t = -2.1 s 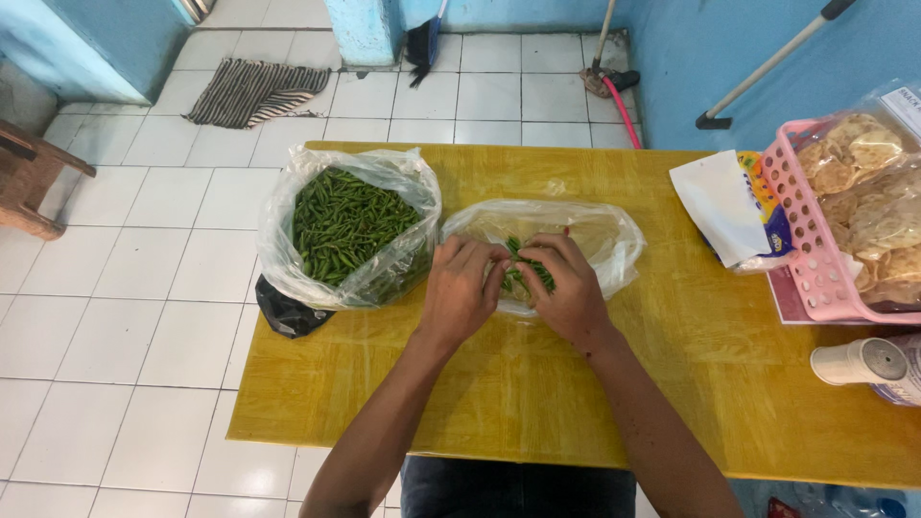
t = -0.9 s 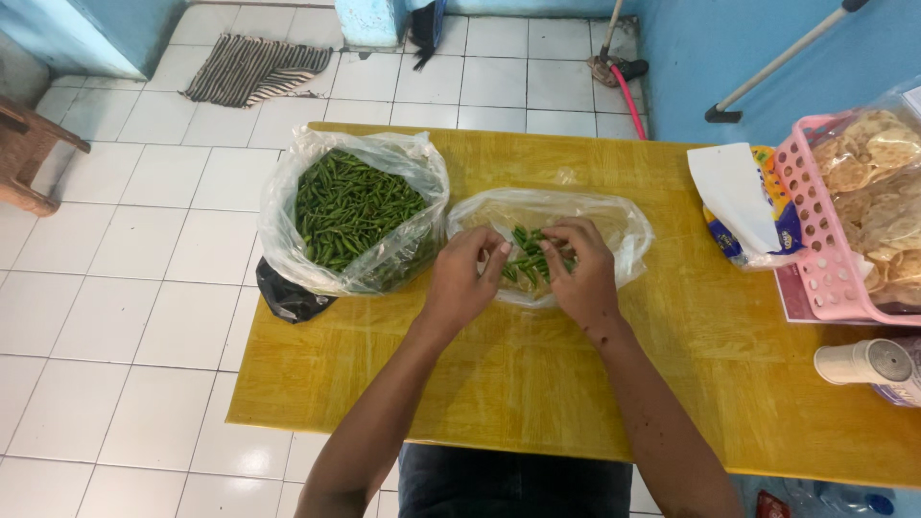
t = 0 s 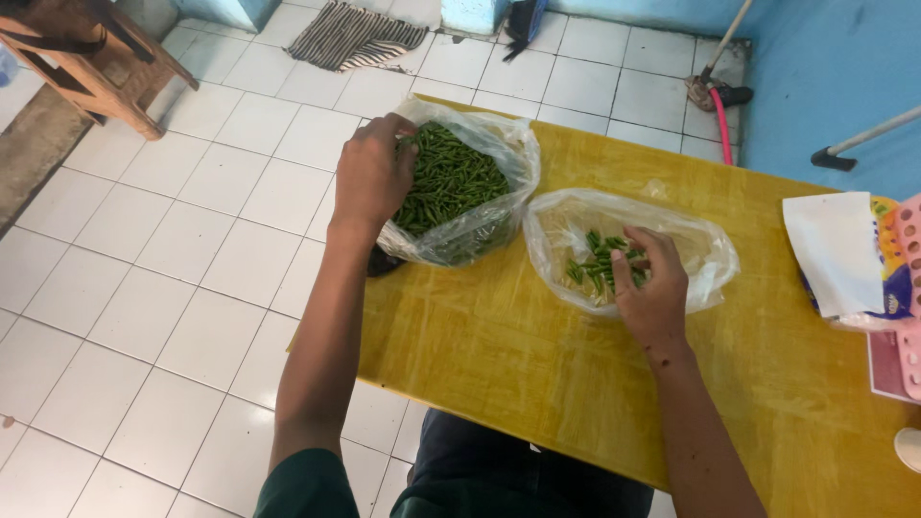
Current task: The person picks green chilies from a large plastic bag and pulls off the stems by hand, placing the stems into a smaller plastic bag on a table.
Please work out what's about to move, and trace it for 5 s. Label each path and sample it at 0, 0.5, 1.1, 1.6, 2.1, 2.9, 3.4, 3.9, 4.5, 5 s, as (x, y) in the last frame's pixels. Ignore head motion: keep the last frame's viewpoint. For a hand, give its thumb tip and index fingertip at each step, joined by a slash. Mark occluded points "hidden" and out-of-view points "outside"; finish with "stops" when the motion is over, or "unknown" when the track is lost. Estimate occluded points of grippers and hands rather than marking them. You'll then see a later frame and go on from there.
green chili: hidden hidden (566, 213) (597, 257) (596, 259) (602, 261) (600, 261) hidden hidden hidden
left hand: (412, 144)/(414, 130) (419, 185)/(415, 180) (549, 217)/(544, 210) (579, 258)/(581, 251) (586, 262)/(586, 251) (595, 268)/(596, 253) (595, 264)/(593, 257) (584, 248)/(583, 246) (486, 172)/(478, 148) (589, 263)/(589, 254)
right hand: (617, 254)/(626, 228) (614, 254)/(621, 232) (604, 255)/(611, 236) (599, 270)/(604, 251) (596, 268)/(601, 254) (608, 262)/(604, 256) (606, 266)/(596, 269) (619, 256)/(604, 254) (613, 262)/(611, 251) (603, 268)/(602, 256)

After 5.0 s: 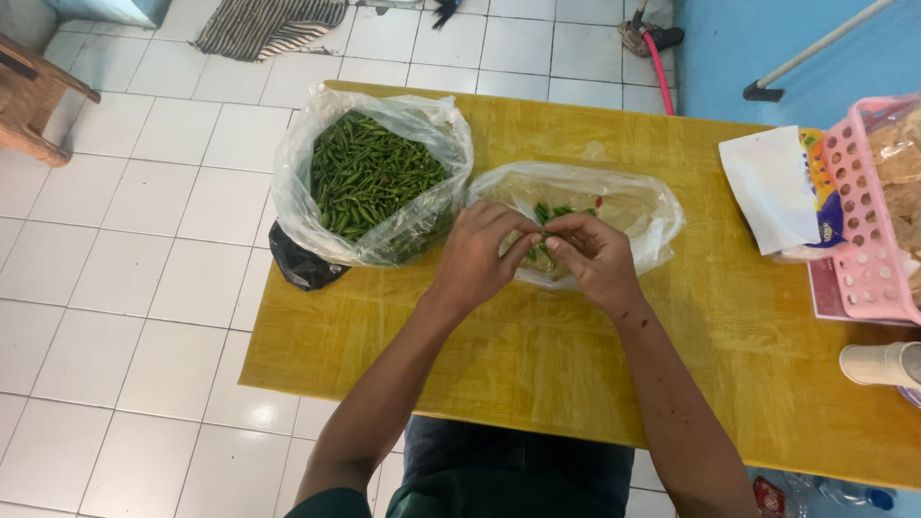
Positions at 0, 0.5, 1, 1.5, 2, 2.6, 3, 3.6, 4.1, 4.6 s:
green chili: hidden hidden hidden (407, 148) (548, 227) (547, 229) hidden hidden hidden hidden
left hand: (535, 240)/(533, 231) (500, 211)/(492, 213) (358, 176)/(340, 172) (397, 148)/(397, 143) (536, 230)/(537, 217) (538, 227)/(537, 224) (520, 206)/(522, 217) (356, 156)/(347, 125) (359, 146)/(357, 141) (529, 198)/(527, 194)
right hand: (551, 242)/(549, 228) (563, 227)/(560, 213) (574, 215)/(571, 200) (567, 219)/(568, 206) (547, 236)/(547, 219) (553, 237)/(548, 227) (558, 226)/(557, 216) (569, 219)/(576, 196) (569, 222)/(575, 202) (549, 235)/(555, 217)

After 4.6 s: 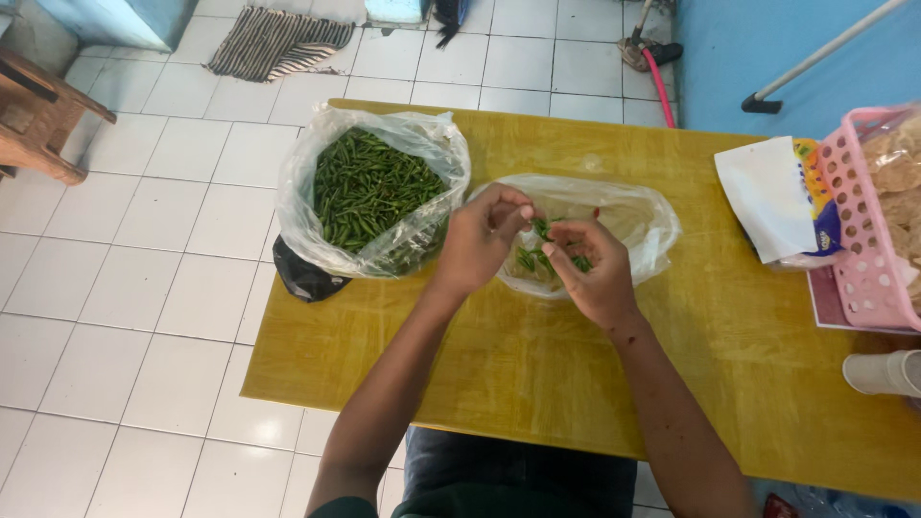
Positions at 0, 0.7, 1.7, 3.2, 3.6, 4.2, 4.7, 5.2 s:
green chili: hidden hidden hidden (500, 202) (551, 239) (550, 244) hidden hidden
left hand: (527, 211)/(526, 207) (541, 240)/(541, 230) (486, 206)/(485, 196) (492, 211)/(476, 207) (540, 245)/(539, 239) (539, 246)/(541, 238) (511, 225)/(517, 213) (370, 165)/(370, 158)
right hand: (548, 247)/(554, 230) (552, 248)/(554, 232) (575, 227)/(585, 209) (554, 240)/(557, 227) (552, 246)/(550, 233) (556, 248)/(551, 241) (570, 231)/(569, 220) (572, 233)/(574, 217)

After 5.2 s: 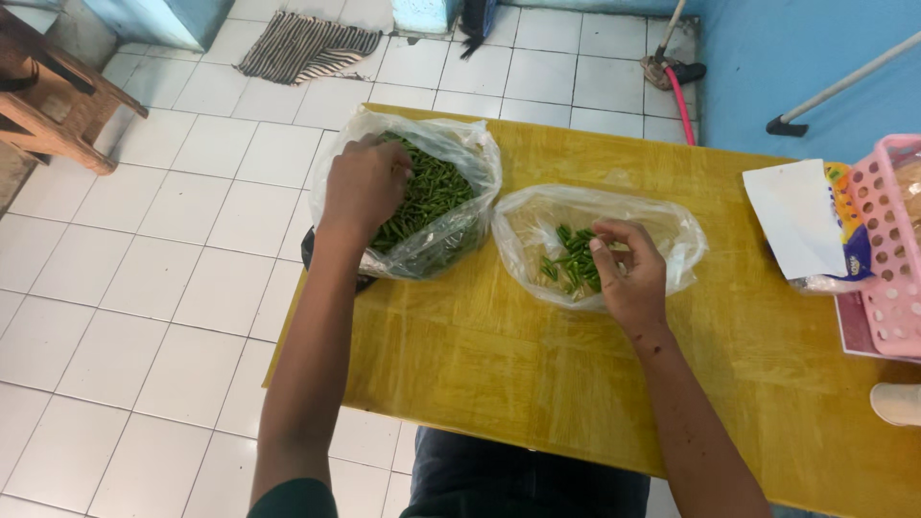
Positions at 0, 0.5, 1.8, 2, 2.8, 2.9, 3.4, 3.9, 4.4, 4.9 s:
green chili: hidden hidden hidden hidden hidden hidden hidden (529, 217) (568, 252) (568, 259)
left hand: (401, 167)/(401, 161) (415, 171)/(408, 158) (577, 244)/(578, 232) (578, 245)/(582, 233) (563, 229)/(558, 229) (551, 223)/(550, 219) (412, 163)/(397, 160) (515, 227)/(511, 225) (550, 256)/(553, 245) (564, 264)/(563, 264)
right hand: (596, 243)/(598, 227) (595, 242)/(595, 230) (586, 252)/(592, 237) (588, 252)/(592, 239) (598, 241)/(596, 232) (597, 239)/(598, 225) (598, 241)/(600, 223) (585, 253)/(588, 231) (569, 260)/(569, 247) (570, 260)/(569, 251)

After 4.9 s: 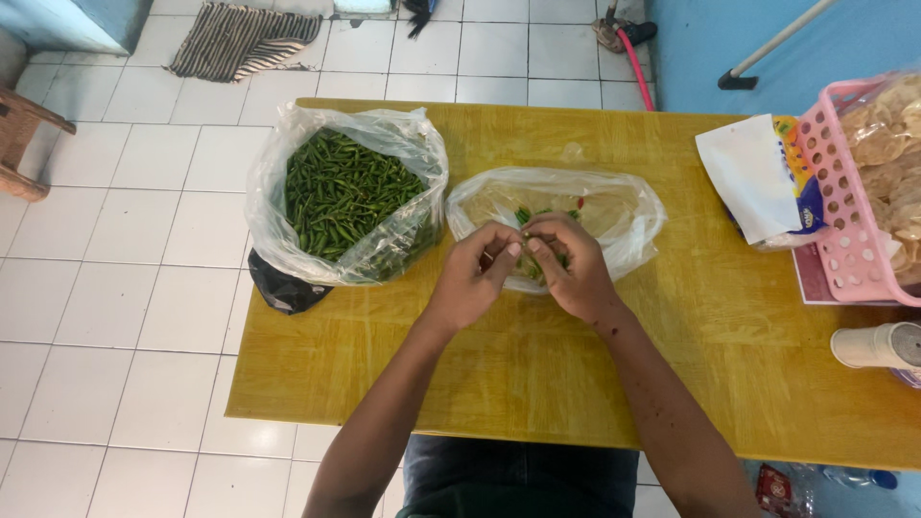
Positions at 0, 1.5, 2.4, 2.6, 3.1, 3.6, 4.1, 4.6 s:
left hand: (521, 250)/(520, 249) (336, 183)/(332, 179) (527, 237)/(523, 224) (527, 238)/(524, 226) (522, 241)/(522, 231) (519, 239)/(521, 230) (516, 229)/(515, 234) (323, 160)/(313, 129)
right hand: (528, 244)/(526, 234) (550, 222)/(555, 206) (535, 246)/(536, 228) (537, 242)/(539, 228) (535, 241)/(538, 229) (535, 239)/(537, 228) (548, 227)/(548, 217) (553, 227)/(559, 207)

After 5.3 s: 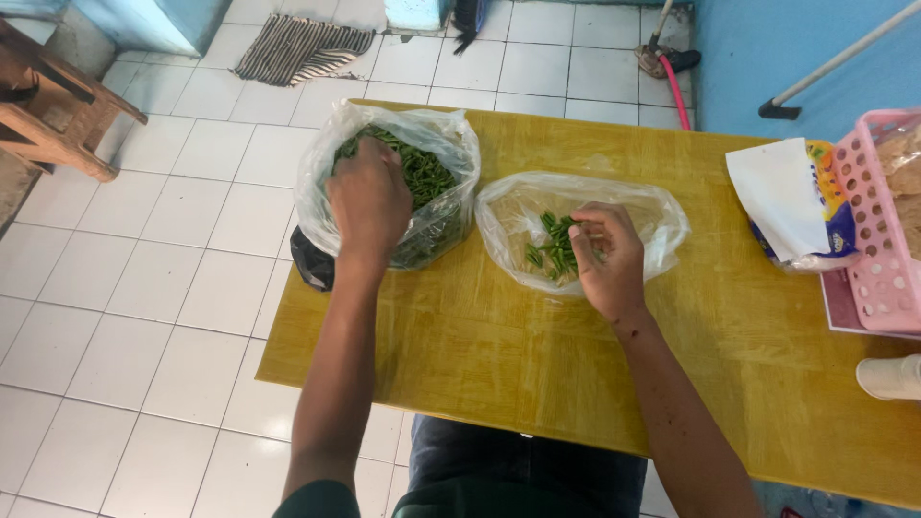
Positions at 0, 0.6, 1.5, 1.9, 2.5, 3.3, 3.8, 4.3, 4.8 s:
left hand: (405, 164)/(397, 161) (533, 236)/(532, 224) (515, 223)/(512, 218) (392, 166)/(386, 146) (407, 144)/(402, 140) (539, 239)/(539, 228) (536, 240)/(536, 231) (538, 235)/(535, 232) (528, 231)/(530, 223)
right hand: (571, 228)/(574, 216) (548, 247)/(549, 232) (568, 237)/(565, 208) (566, 239)/(574, 200) (564, 237)/(566, 214) (551, 246)/(554, 231) (550, 248)/(553, 233) (553, 240)/(551, 234) (578, 230)/(586, 200)

